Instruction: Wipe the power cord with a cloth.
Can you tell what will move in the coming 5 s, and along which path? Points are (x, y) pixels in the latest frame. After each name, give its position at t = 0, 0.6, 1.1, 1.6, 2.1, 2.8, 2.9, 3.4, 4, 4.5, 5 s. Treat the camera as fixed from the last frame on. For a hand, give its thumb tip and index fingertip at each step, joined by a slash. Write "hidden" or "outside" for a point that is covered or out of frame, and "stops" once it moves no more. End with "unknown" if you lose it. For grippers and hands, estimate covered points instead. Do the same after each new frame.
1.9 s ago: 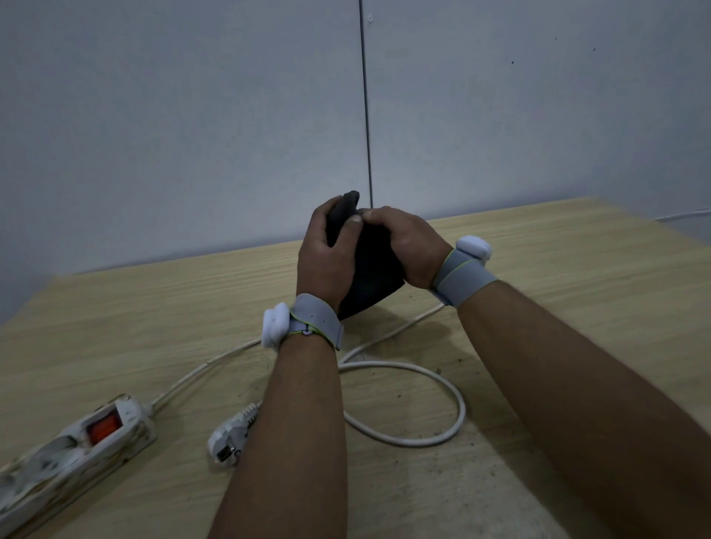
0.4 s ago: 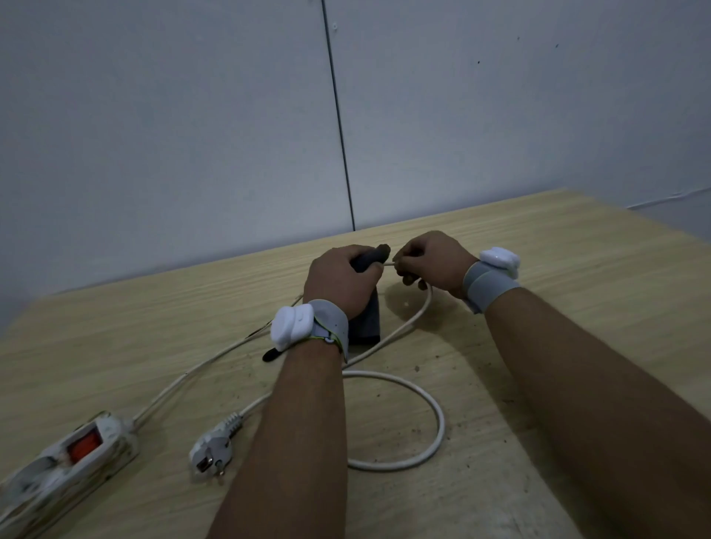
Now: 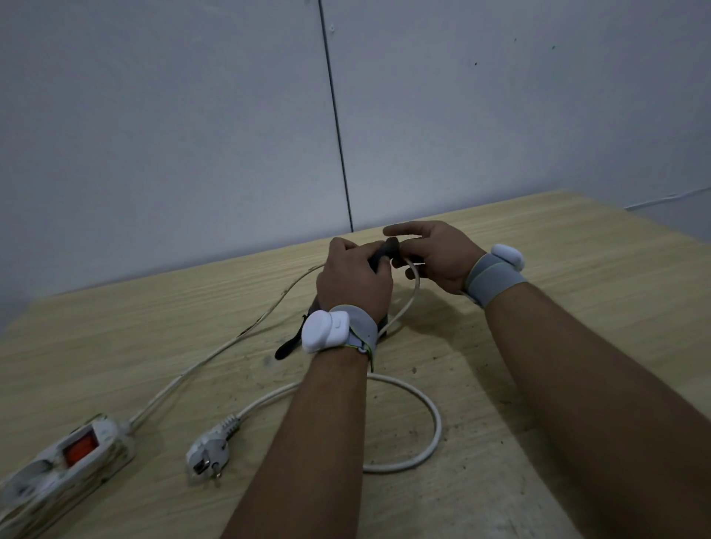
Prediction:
dark grey and yellow cloth: (381, 267) (374, 306) (335, 314) (335, 317) (351, 317) (345, 320) (335, 326) (334, 317) (336, 325) (356, 316) (330, 311)
white power cord with plug: (417, 280) (419, 275) (419, 274) (423, 273) (424, 278) (421, 278) (420, 278) (432, 302) (431, 317) (411, 312) (415, 309)
left hand: (381, 251)/(382, 237) (370, 248)/(366, 229) (326, 253)/(323, 245) (329, 259)/(326, 254) (347, 258)/(343, 254) (344, 269)/(342, 268) (339, 275)/(335, 278) (333, 263)/(333, 261) (324, 273)/(329, 282) (330, 277)/(352, 276) (305, 271)/(316, 259)
right hand: (398, 250)/(384, 238) (395, 245)/(383, 235) (395, 245)/(384, 234) (398, 246)/(384, 238) (402, 247)/(379, 246) (403, 246)/(379, 244) (402, 245)/(379, 244) (382, 261)/(377, 261) (364, 262)/(365, 263) (342, 249)/(350, 259) (346, 258)/(358, 270)

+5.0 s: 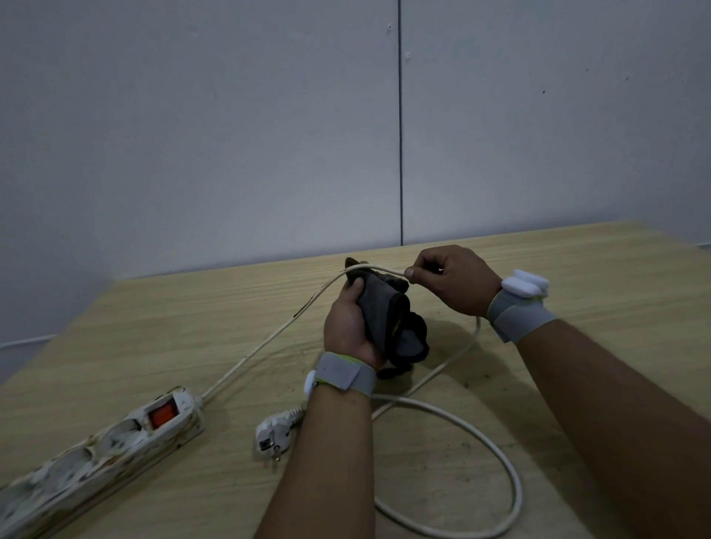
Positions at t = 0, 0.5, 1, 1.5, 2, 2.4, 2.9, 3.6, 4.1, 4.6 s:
dark grey and yellow cloth: (388, 319) (384, 320) (417, 360) (364, 321) (378, 318) (372, 317) (362, 330) (344, 353) (324, 361) (306, 372)
white power cord with plug: (478, 325) (482, 327) (484, 326) (487, 324) (477, 321) (477, 322) (477, 321) (491, 334) (474, 370) (473, 382)
left hand: (368, 278)/(379, 268) (360, 279)/(368, 266) (414, 302)/(409, 303) (364, 251)/(371, 251) (383, 270)/(385, 260) (385, 268)/(382, 257) (375, 285)/(373, 279) (355, 313)/(351, 307) (341, 316)/(339, 310) (317, 335)/(313, 330)
right hand: (407, 270)/(417, 282) (413, 269)/(410, 279) (421, 267)/(415, 271) (408, 261)/(408, 273) (408, 252)/(407, 265) (410, 249)/(407, 263) (418, 250)/(415, 261) (404, 278)/(403, 276) (365, 304)/(357, 295) (366, 295)/(365, 295)

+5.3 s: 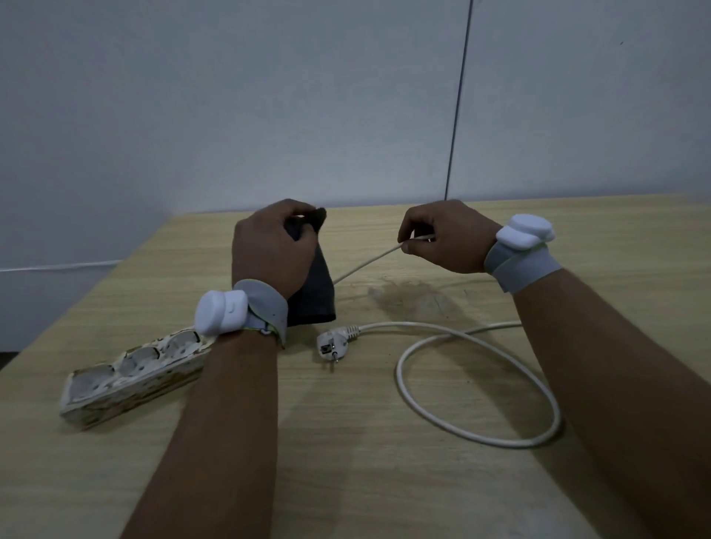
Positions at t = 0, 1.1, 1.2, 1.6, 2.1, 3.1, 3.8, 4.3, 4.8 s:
dark grey and yellow cloth: (314, 279) (351, 317) (345, 320) (333, 301) (342, 307) (350, 307) (367, 271) (373, 270) (391, 264)
white power cord with plug: (507, 325) (506, 325) (506, 325) (507, 334) (557, 298) (496, 339) (569, 304) stops
left hand: (309, 222)/(318, 209) (360, 253)/(351, 258) (355, 259)/(346, 266) (333, 237)/(333, 240) (347, 245)/(345, 248) (360, 242)/(354, 245) (347, 228)/(346, 209) (354, 230)/(353, 226) (370, 239)/(383, 213)
right hand: (403, 246)/(402, 244) (398, 230)/(399, 228) (397, 229)/(399, 228) (411, 256)/(416, 254) (376, 279)/(395, 277) (385, 235)/(390, 245) (361, 220)/(367, 242) (361, 232)/(359, 231) (385, 223)/(384, 220)

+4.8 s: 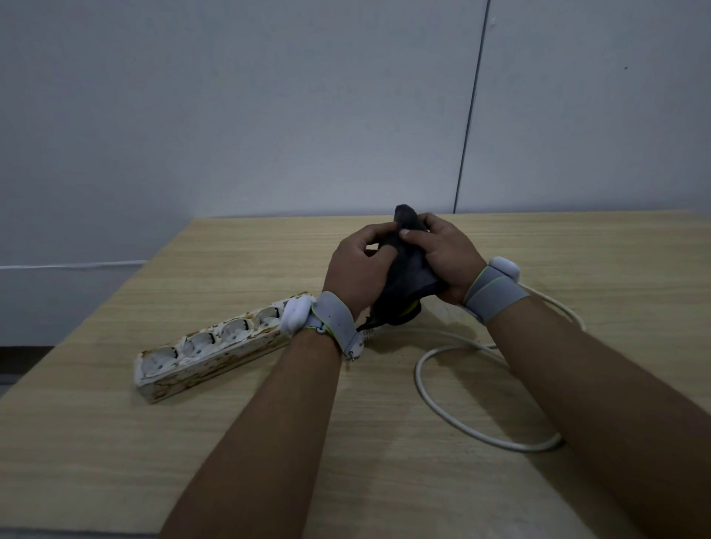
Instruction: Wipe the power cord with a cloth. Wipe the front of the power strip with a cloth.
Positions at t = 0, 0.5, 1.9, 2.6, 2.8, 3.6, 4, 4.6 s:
dark grey and yellow cloth: (405, 272) (448, 291) (391, 330) (385, 329) (387, 324) (399, 326) (389, 317) (404, 323)
white power cord with plug: (573, 316) (573, 316) (552, 323) (548, 325) (556, 325) (570, 327) (563, 329) (567, 323)
stained white power strip with red switch: (224, 346) (224, 346) (217, 353) (224, 351) (232, 345) (240, 340) stops
left hand: (387, 248)/(399, 225) (350, 253)/(348, 239) (319, 309)/(312, 249) (321, 310)/(312, 249) (324, 313)/(318, 252) (326, 310)/(315, 253) (320, 302)/(309, 246) (327, 306)/(317, 254)
right hand: (400, 234)/(399, 231) (424, 251)/(420, 248) (352, 296)/(350, 294) (342, 301)/(330, 301) (346, 290)/(337, 287) (354, 299)/(346, 302) (347, 285)/(331, 282) (358, 293)/(355, 296)

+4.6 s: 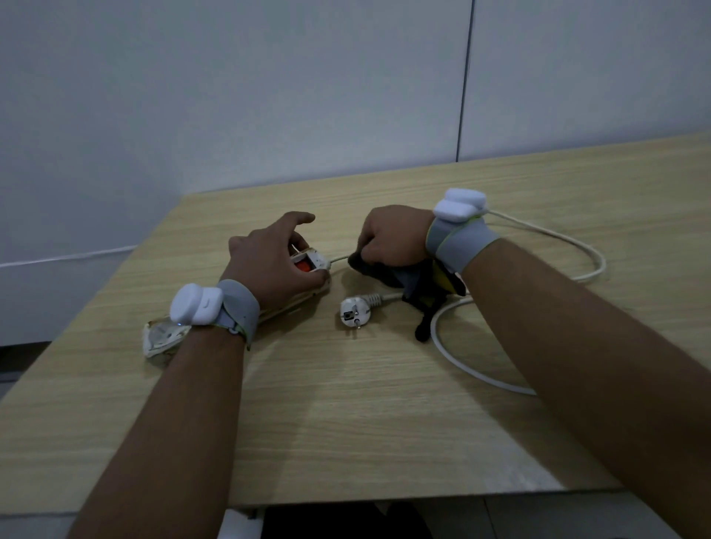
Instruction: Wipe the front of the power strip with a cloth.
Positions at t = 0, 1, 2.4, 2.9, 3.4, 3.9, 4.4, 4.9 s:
dark grey and yellow cloth: (413, 279) (445, 262) (429, 262) (447, 252) (449, 248) (376, 276) (366, 247) (376, 266)
white power cord with plug: (598, 255) (593, 254) (588, 255) (581, 254) (466, 296) (584, 252) stops
stained white power strip with red switch: (239, 303) (229, 302) (228, 303) (227, 305) (226, 308) (199, 328) stops
left hand: (330, 267)/(314, 214) (320, 258)/(303, 208) (323, 256)/(305, 209) (321, 258)/(302, 213) (320, 262)/(303, 221) (309, 187)/(302, 163) (332, 219)/(335, 186) (264, 245)/(263, 233)
right hand: (362, 251)/(359, 255) (397, 224)/(405, 224) (374, 223)/(397, 218) (402, 209)/(426, 208) (405, 200)/(413, 190) (326, 236)/(316, 235) (347, 195)/(330, 199) (326, 220)/(332, 224)

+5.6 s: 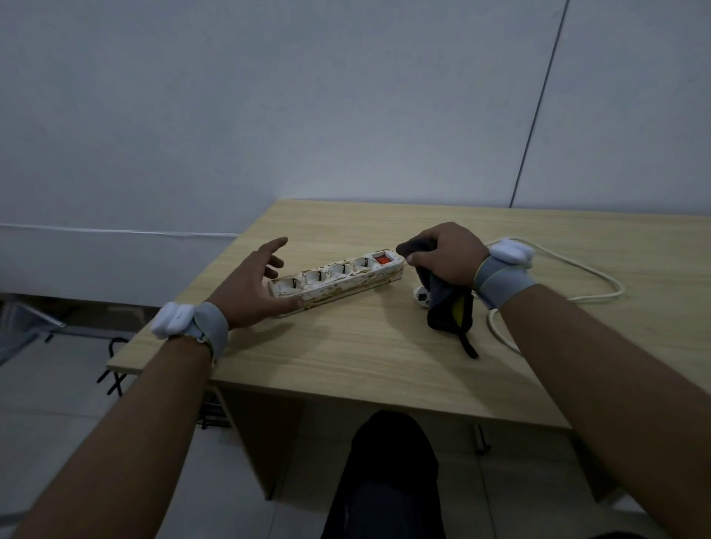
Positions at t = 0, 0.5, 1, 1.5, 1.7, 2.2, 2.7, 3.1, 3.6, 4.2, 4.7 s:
dark grey and yellow cloth: (446, 295) (445, 300) (457, 293) (469, 296) (469, 298) (466, 298) (468, 298) (477, 288) stops
stained white power strip with red switch: (336, 280) (330, 277) (351, 267) (369, 248) (371, 241) (371, 238) (378, 245) (389, 240) stops
left hand: (302, 302)/(287, 240) (291, 307)/(279, 236) (308, 289)/(304, 227) (324, 271)/(328, 219) (327, 269)/(332, 218) (328, 267)/(330, 217) (333, 268)/(334, 219) (342, 263)/(342, 219) (342, 265)/(345, 219) (346, 263)/(346, 216) (352, 261)/(350, 211)
right hand: (408, 257)/(401, 249) (408, 252)/(405, 249) (425, 243)/(422, 243) (438, 242)/(430, 240) (435, 245)/(427, 240) (431, 248)/(421, 242) (437, 248)/(427, 243) (447, 240)/(439, 235) (446, 238)/(439, 231) (429, 249)/(419, 241) (436, 245)/(427, 240)

